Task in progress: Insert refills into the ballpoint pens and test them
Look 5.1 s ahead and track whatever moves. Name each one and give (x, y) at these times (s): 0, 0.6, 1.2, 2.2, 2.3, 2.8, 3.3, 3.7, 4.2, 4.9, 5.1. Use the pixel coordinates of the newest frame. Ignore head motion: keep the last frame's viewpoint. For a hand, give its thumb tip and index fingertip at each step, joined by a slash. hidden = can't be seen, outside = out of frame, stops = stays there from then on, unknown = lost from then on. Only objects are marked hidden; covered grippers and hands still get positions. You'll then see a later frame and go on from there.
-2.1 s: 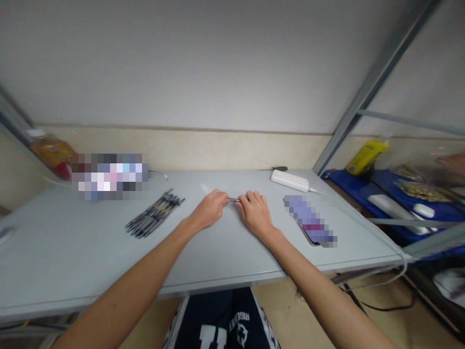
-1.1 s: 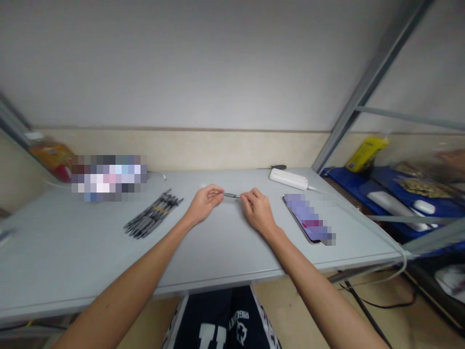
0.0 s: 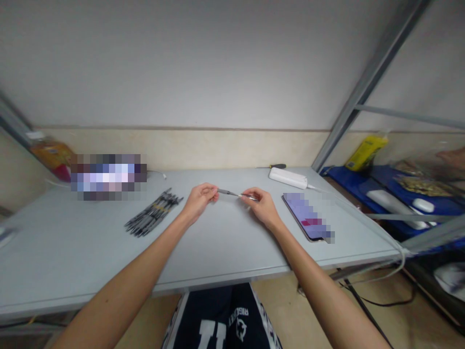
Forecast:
left hand: (220, 190)/(217, 190) (217, 185)/(213, 198) (211, 181)/(206, 193) (212, 182)/(209, 194) (214, 183)/(210, 195) (221, 188)/(218, 197) (220, 190)/(218, 190) stops
right hand: (241, 196)/(243, 196) (245, 193)/(246, 190) (258, 187)/(260, 184) (252, 190)/(253, 186) (249, 192)/(249, 188) (246, 192)/(247, 197) (244, 192)/(244, 195) (248, 189)/(249, 200) (246, 191)/(246, 191) (247, 189)/(250, 205) (243, 193)/(243, 196)

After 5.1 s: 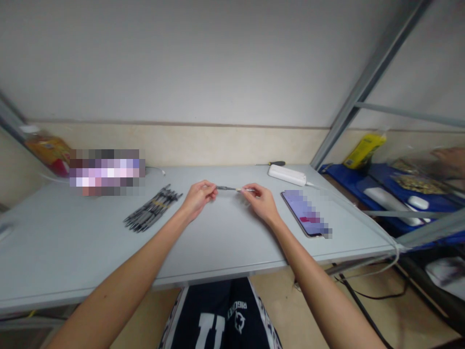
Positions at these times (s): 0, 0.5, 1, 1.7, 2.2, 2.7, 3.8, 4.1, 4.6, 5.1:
grey ballpoint pen: (233, 189) (235, 191) (237, 193) (237, 192) (254, 196) (257, 194) (261, 199) (260, 200) (261, 201) (257, 199)
left hand: (219, 186)/(214, 188) (221, 188)/(218, 188) (227, 191)/(224, 195) (226, 192)/(227, 194) (239, 206)/(237, 202) (229, 198)/(228, 200) (225, 201)/(228, 203) (226, 201)/(228, 204) (226, 201)/(228, 204) (223, 198)/(225, 200)
right hand: (243, 189)/(242, 192) (245, 188)/(250, 200) (246, 186)/(250, 198) (247, 187)/(249, 197) (263, 175)/(259, 178) (263, 164)/(265, 179) (262, 168)/(267, 181) (260, 170)/(265, 182) (260, 171)/(265, 186) (260, 171)/(256, 183)

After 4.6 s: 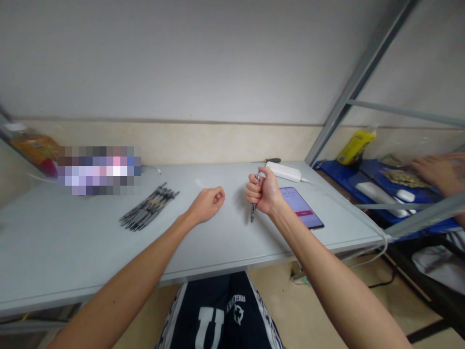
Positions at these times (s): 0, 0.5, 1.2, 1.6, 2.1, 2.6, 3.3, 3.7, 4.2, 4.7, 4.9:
grey ballpoint pen: (256, 197) (253, 195) (267, 201) (273, 200) (273, 203) (287, 207) (282, 207) stops
left hand: (222, 198)/(225, 201) (219, 196)/(222, 198) (178, 188)/(184, 185) (177, 191)/(183, 188) (180, 190)/(188, 188) (180, 190)/(188, 188) (226, 199)/(222, 193) (219, 194)/(219, 195) (224, 204)/(226, 201) (218, 202)/(219, 206) (218, 202)/(218, 206)
right hand: (256, 168)/(260, 182) (256, 168)/(252, 179) (265, 195)/(264, 195) (271, 194)/(270, 194) (271, 196)/(269, 195) (281, 193)/(279, 192) (223, 207)/(222, 201) (237, 191)/(236, 196) (233, 200)/(236, 202) (227, 201)/(229, 205) (226, 196)/(228, 202)

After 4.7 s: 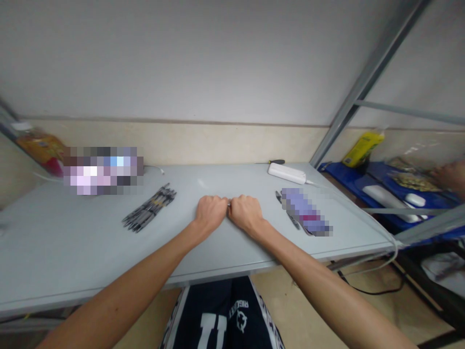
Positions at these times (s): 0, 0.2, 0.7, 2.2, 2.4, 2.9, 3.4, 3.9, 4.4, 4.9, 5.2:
grey ballpoint pen: (229, 203) (227, 202) (233, 198) (232, 191) (232, 189) (231, 189) (231, 187) (231, 186) (230, 183) stops
left hand: (221, 204)/(222, 207) (221, 203)/(221, 208) (228, 197)/(228, 202) (222, 184)/(221, 188) (220, 183)/(219, 186) (218, 181)/(214, 185) (216, 181)/(213, 185) (216, 180)/(213, 187) (209, 177)/(206, 184) stops
right hand: (230, 203)/(233, 207) (229, 197)/(232, 204) (239, 195)/(242, 201) (235, 194)/(239, 192) (240, 189)/(239, 193) (241, 189)/(240, 195) (243, 188)/(242, 190) (244, 188)/(243, 184) (250, 186)/(251, 181) (255, 184)/(256, 179) (256, 183)/(256, 178)

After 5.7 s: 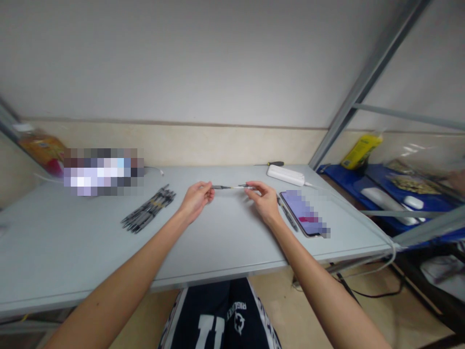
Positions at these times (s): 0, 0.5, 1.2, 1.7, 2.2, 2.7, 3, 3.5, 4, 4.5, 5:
grey ballpoint pen: (230, 187) (231, 188) (231, 187) (231, 188) (230, 188) (231, 190) (231, 191) (236, 189) (237, 193) stops
left hand: (215, 182)/(210, 188) (216, 184)/(211, 190) (216, 184)/(212, 188) (216, 184)/(212, 188) (215, 185)/(212, 188) (215, 186)/(212, 189) (217, 186)/(212, 190) (223, 190)/(218, 191) (228, 193)/(229, 201) (227, 196)/(231, 202) (226, 196)/(232, 196)
right hand: (246, 189)/(246, 184) (243, 191)/(242, 186) (245, 187)/(246, 182) (243, 190)/(245, 182) (243, 189)/(243, 184) (242, 191)/(241, 189) (242, 189)/(243, 201) (249, 186)/(253, 197) (248, 185)/(248, 194) (249, 186)/(253, 200) (249, 186)/(254, 199)

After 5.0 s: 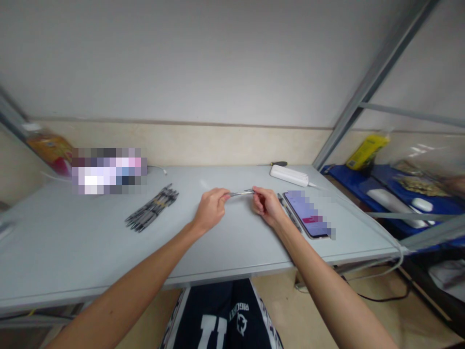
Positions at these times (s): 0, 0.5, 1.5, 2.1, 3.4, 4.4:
grey ballpoint pen: (241, 193) (240, 194) (260, 191) (259, 191) (260, 194) (270, 205)
left hand: (229, 196)/(234, 196) (238, 202)/(237, 200) (220, 187)/(221, 197) (215, 188)/(218, 197) (213, 190)/(217, 197) (219, 191)/(219, 200)
right hand: (252, 186)/(257, 199) (258, 175)/(246, 182) (268, 161)/(271, 175) (265, 159)/(271, 174) (264, 161)/(269, 176) (263, 196)/(263, 197)

